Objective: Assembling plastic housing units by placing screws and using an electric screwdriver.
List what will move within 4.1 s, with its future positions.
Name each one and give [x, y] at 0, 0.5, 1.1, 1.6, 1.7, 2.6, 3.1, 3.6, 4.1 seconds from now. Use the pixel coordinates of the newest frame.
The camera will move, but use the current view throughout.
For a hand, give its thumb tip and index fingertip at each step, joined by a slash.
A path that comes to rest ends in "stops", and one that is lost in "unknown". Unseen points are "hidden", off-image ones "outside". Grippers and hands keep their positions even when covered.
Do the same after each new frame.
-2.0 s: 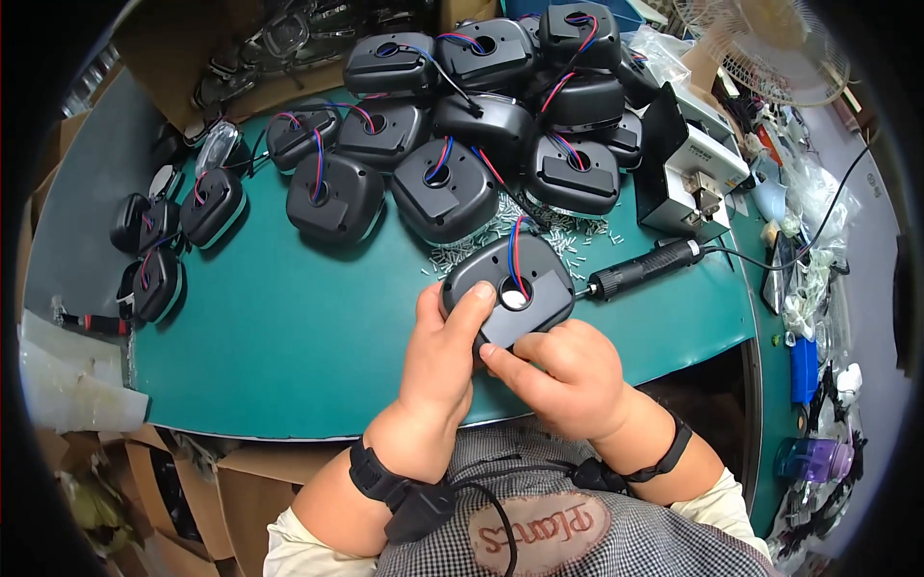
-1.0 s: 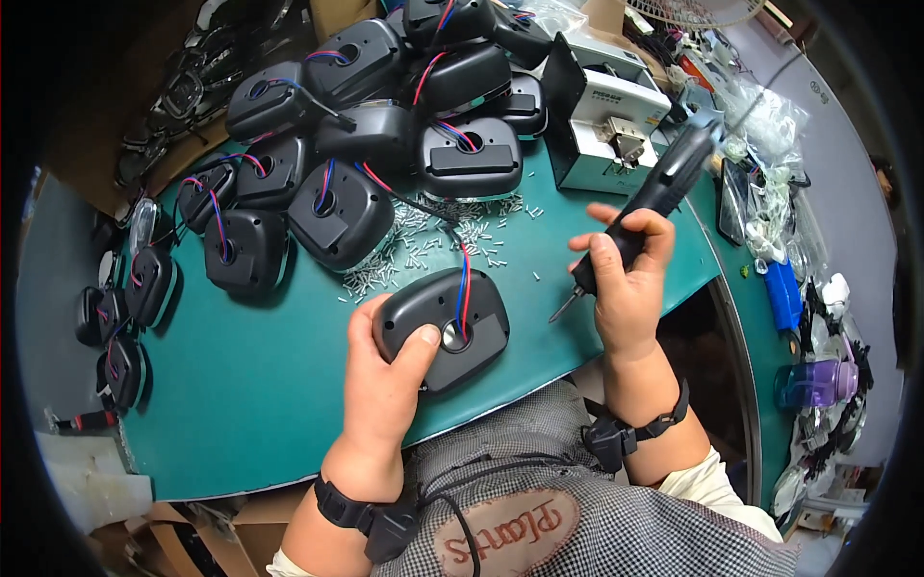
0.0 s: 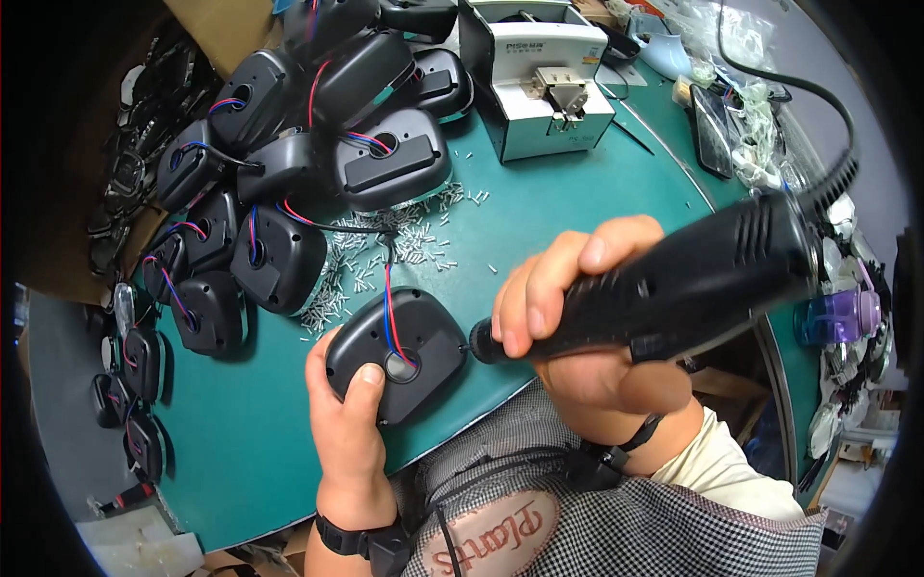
black plastic housing with red and blue wires: [397, 356] [400, 354] [405, 351] [410, 348] [399, 348] [407, 352] [388, 340] [398, 341] [368, 352]
black electric screwdriver: [650, 291] [613, 322] [486, 270] [511, 434] [409, 460] [630, 167] [590, 190] [594, 199] [594, 199]
left hand: [374, 365]/[345, 327] [384, 363]/[354, 327] [399, 361]/[363, 324] [410, 358]/[372, 324] [410, 357]/[370, 325] [403, 359]/[368, 325] [366, 352]/[344, 324] [378, 349]/[347, 322] [390, 350]/[359, 322]
right hand: [703, 389]/[586, 229] [650, 429]/[550, 283] [570, 456]/[455, 210] outside/[418, 353] outside/[325, 377] [674, 126]/[649, 125] [525, 266]/[520, 244] [485, 267]/[488, 262] [351, 370]/[333, 358]

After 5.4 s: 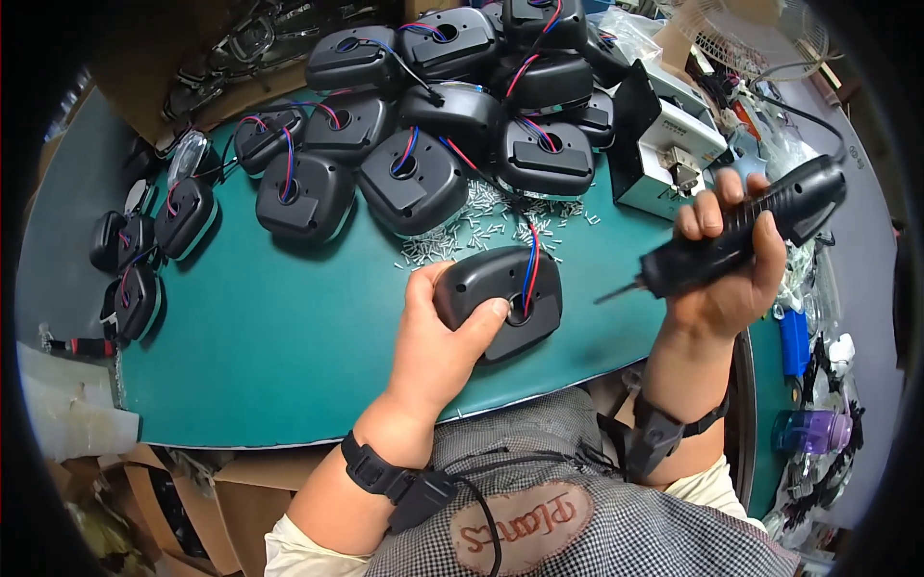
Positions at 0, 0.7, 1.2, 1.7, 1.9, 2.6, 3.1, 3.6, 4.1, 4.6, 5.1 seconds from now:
black electric screwdriver: [736, 231] [595, 302] [651, 291] [687, 274] [655, 269] [655, 269] [655, 269] [655, 269] [661, 258] [727, 236] [667, 385]
left hand: [503, 304]/[463, 272] [513, 313]/[463, 277] [510, 305]/[462, 279] [499, 290]/[464, 272] [486, 284]/[454, 268] [481, 280]/[449, 266] [481, 283]/[453, 267] [481, 283]/[453, 269] [505, 302]/[461, 276] stops
right hand: [778, 219]/[757, 172] [619, 485]/[557, 233] [712, 453]/[623, 204] [717, 253]/[707, 248] [621, 319]/[647, 291] [483, 422]/[475, 412] [480, 374]/[486, 359] [484, 363]/[487, 342] [653, 241]/[664, 231] [725, 253]/[783, 194] [690, 518]/[702, 317]

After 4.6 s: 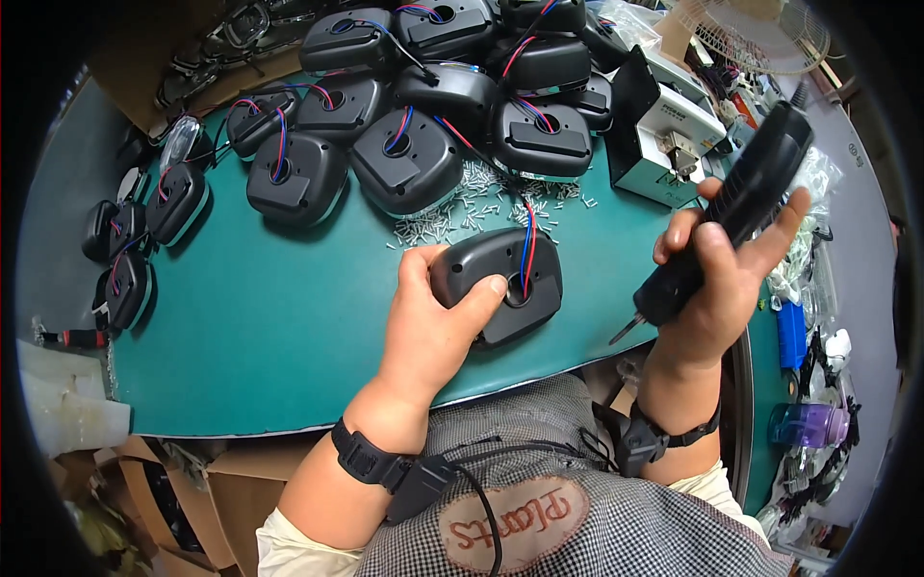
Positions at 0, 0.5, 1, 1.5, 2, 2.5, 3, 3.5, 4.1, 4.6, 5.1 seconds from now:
black plastic housing with red and blue wires: [500, 286] [503, 284] [503, 282] [501, 283] [488, 290] [497, 288] [288, 427] [308, 500] hidden hidden hidden
black electric screwdriver: [725, 213] [671, 358] [659, 387] [672, 309] [757, 288] [740, 294] [669, 245] [648, 231] [656, 232] stops
black plastic housing with red and blue wires: [127, 290] [127, 290] [127, 290] [127, 290] [127, 290] [127, 290] [127, 290] [127, 290] [141, 283] [136, 298] [345, 322]
left hand: [497, 282]/[452, 257] [500, 281]/[454, 259] [505, 280]/[457, 257] [500, 283]/[455, 258] [473, 286]/[443, 255] [485, 290]/[454, 252] [261, 449]/[246, 377] [292, 513]/[287, 508] [118, 292]/[123, 308] [126, 307]/[133, 296] [288, 329]/[324, 280]
right hand: [724, 231]/[781, 174] [696, 505]/[705, 286] [630, 528]/[638, 330] [740, 414]/[657, 244] [788, 350]/[731, 232] [744, 343]/[696, 248] [698, 229]/[693, 224] [679, 232]/[697, 215] [720, 264]/[734, 243] [700, 258]/[717, 232] [548, 245]/[560, 221]

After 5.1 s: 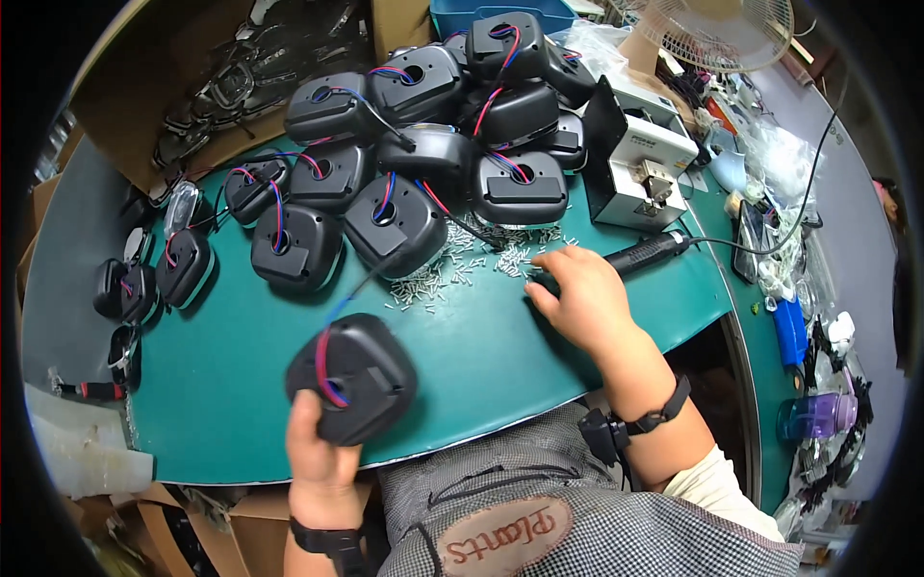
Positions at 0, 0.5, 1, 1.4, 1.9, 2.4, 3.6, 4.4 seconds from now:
black plastic housing with red and blue wires: [352, 379] [424, 345] [434, 349] [441, 352] [418, 348] stops
left hand: [302, 390]/[329, 342] [393, 354]/[388, 315] [411, 360]/[395, 316] [424, 364]/[403, 316] [386, 366]/[386, 316] stops
right hand: [532, 289]/[542, 264] [514, 263]/[520, 256] [524, 284]/[517, 281] [483, 309]/[474, 302] [506, 279]/[512, 257] [510, 264]/[521, 238] [506, 269]/[516, 263] [483, 369]/[500, 355]

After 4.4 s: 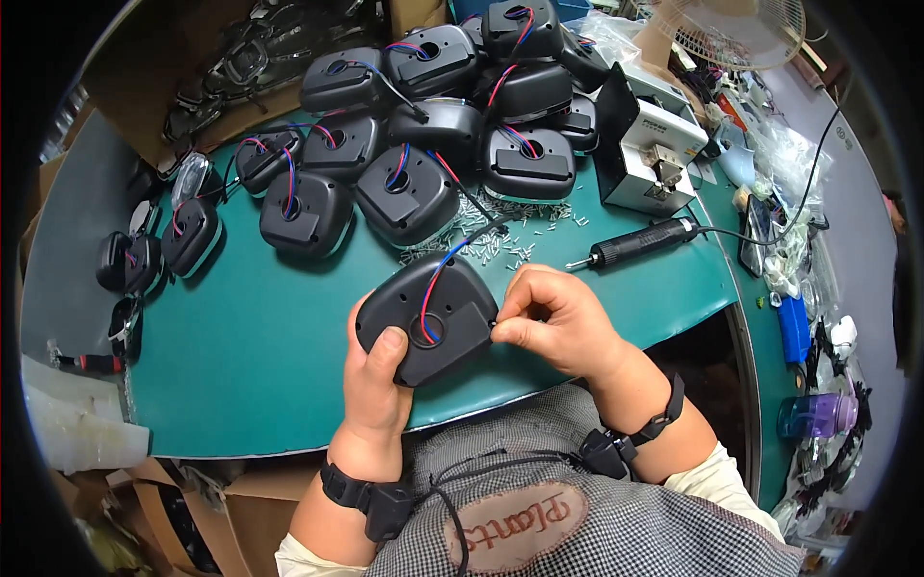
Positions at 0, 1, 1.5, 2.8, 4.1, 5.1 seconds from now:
black plastic housing with red and blue wires: [427, 319] [405, 318] [438, 291] [485, 282] [407, 292] [447, 288]
left hand: [396, 327]/[397, 288] [359, 328]/[384, 300] [371, 326]/[391, 297] [448, 269]/[454, 262] [359, 294]/[380, 271] [414, 277]/[413, 273]
right hand: [490, 338]/[508, 326] [492, 260]/[496, 242] [493, 248]/[492, 242] [479, 358]/[479, 340] [467, 368]/[467, 361] [484, 348]/[477, 335]

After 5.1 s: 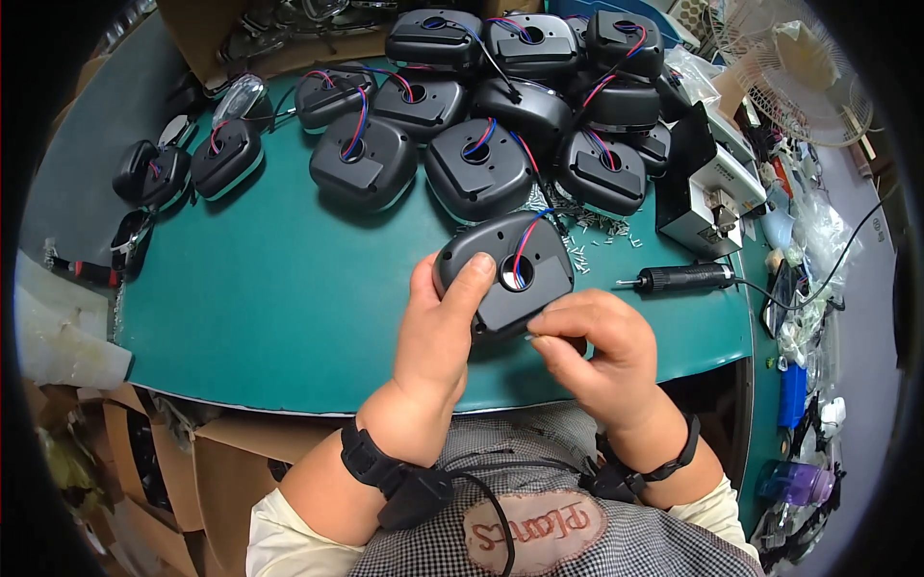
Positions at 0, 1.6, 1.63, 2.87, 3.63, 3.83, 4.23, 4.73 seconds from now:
black plastic housing with red and blue wires: [505, 274] [483, 273] [485, 273] [490, 287] [492, 292] [503, 293] [526, 313] [531, 335]
left hand: [481, 254]/[469, 250] [454, 259]/[448, 241] [451, 260]/[446, 241] [463, 277]/[452, 253] [462, 286]/[453, 256] [480, 284]/[461, 254] [540, 322]/[502, 268] [529, 347]/[507, 283]
right hand: [537, 344]/[536, 329] [599, 278]/[612, 256] [592, 281]/[604, 258] [567, 251]/[578, 243] [567, 245]/[577, 243] [610, 232]/[607, 229] [535, 331]/[551, 305] [567, 330]/[584, 309]

